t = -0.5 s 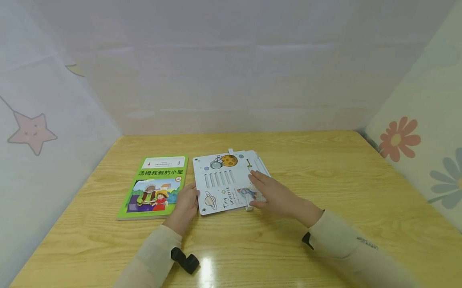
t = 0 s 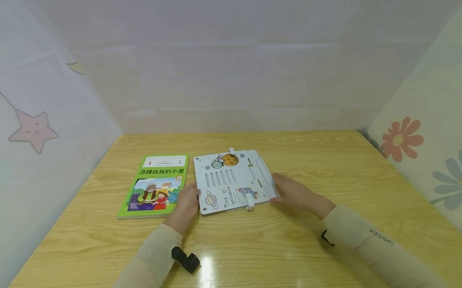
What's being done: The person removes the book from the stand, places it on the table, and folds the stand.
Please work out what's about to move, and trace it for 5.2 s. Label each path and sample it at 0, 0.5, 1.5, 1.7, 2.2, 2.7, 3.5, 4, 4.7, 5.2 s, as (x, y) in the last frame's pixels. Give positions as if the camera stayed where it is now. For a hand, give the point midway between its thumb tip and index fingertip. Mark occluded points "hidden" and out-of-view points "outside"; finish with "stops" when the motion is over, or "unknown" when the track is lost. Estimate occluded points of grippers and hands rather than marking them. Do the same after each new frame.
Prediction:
left hand: (204, 187) (204, 187) (204, 187) (204, 187) (203, 187) (205, 182) (207, 179) stops
right hand: (276, 188) (274, 188) (269, 192) (269, 192) (267, 193) (268, 194) (269, 197) (268, 199) (253, 202) (247, 203)

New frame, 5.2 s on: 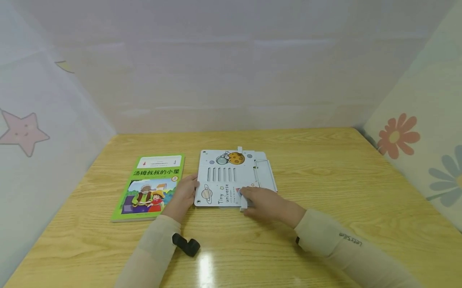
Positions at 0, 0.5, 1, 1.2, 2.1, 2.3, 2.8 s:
right hand: (245, 204) (245, 204) (246, 203) (246, 202) (245, 184) (246, 167) unknown

